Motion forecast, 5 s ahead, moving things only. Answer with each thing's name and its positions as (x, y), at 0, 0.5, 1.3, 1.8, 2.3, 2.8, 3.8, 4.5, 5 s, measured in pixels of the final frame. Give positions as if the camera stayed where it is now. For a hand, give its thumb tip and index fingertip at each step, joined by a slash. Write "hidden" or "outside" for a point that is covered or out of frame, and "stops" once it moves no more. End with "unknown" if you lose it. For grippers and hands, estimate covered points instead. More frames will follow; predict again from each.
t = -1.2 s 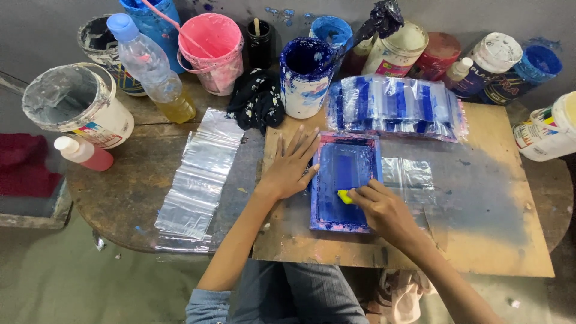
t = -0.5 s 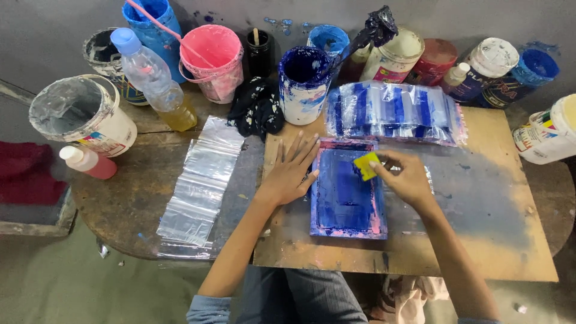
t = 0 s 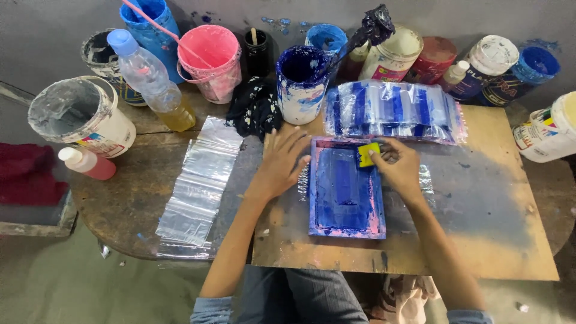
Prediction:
left hand: (310, 159)/(313, 138) (298, 166)/(296, 155) stops
right hand: (370, 154)/(376, 138) (374, 151)/(380, 141) (371, 171)/(373, 151) (371, 170)/(373, 151) (373, 169)/(375, 151) stops

